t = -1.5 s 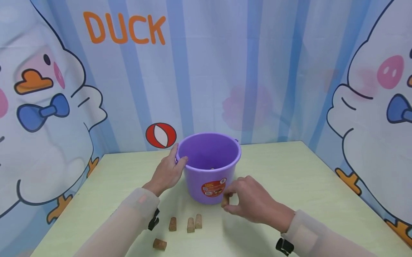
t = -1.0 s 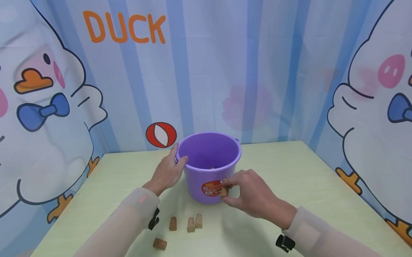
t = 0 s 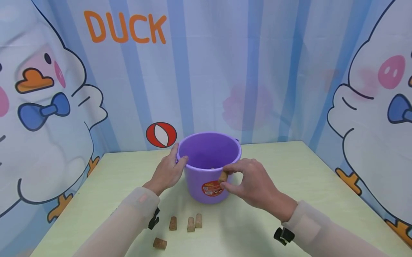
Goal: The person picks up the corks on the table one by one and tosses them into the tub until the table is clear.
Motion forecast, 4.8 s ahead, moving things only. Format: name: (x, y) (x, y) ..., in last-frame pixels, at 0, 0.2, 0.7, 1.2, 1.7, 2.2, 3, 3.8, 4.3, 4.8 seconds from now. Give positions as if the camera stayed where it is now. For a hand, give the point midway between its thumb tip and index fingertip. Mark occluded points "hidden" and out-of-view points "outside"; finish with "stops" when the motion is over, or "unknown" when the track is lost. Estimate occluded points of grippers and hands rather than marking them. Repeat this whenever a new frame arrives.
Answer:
brown cork: (223, 177) (223, 175) (221, 168) (221, 162) (220, 159) (218, 157) hidden hidden hidden hidden
right hand: (221, 177) (220, 173) (218, 167) (217, 165) (217, 161) (215, 158) (218, 151) (227, 141) (233, 138) (233, 138)

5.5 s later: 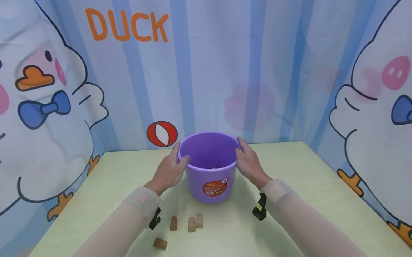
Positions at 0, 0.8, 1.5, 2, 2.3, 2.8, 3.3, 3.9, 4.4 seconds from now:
left hand: (185, 146) (184, 147) (181, 155) (175, 165) (175, 171) (167, 183) (157, 199) (151, 211) (152, 213)

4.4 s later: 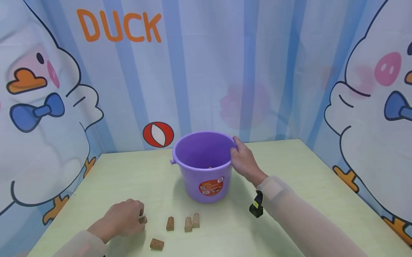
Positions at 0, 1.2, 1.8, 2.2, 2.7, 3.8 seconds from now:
tan cork: (142, 221) (145, 216) (153, 203) (158, 193) (164, 179) (181, 154)
left hand: (148, 213) (149, 211) (159, 199) (163, 190) (170, 176) (184, 154)

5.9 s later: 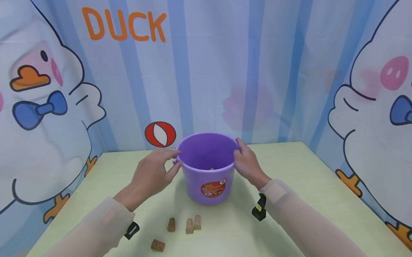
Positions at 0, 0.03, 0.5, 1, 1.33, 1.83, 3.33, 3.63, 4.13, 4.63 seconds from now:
brown cork: (171, 225) (171, 225) (171, 225) (171, 225) (171, 225) (171, 225) (171, 225) (172, 224) (172, 224) (174, 216)
left hand: (183, 157) (183, 157) (178, 164) (174, 176) (174, 188) (175, 201) (175, 217) (175, 218) (174, 221) (177, 212)

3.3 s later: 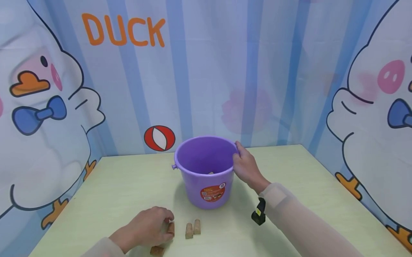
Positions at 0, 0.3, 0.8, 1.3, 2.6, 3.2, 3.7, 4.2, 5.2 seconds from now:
brown cork: (171, 229) (171, 229) (171, 229) (173, 221) (179, 188) (181, 175) (186, 168) (192, 165) (197, 161)
left hand: (175, 222) (174, 223) (173, 226) (176, 216) (182, 185) (185, 175) (188, 169) (193, 167) (198, 162)

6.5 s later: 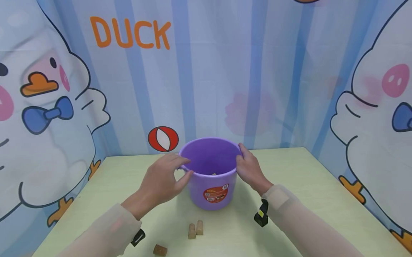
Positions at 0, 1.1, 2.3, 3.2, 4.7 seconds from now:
dark brown cork: (160, 251) (160, 251) (160, 251) (160, 251) (165, 243)
left hand: (192, 165) (182, 180) (173, 215) (167, 240) (168, 235)

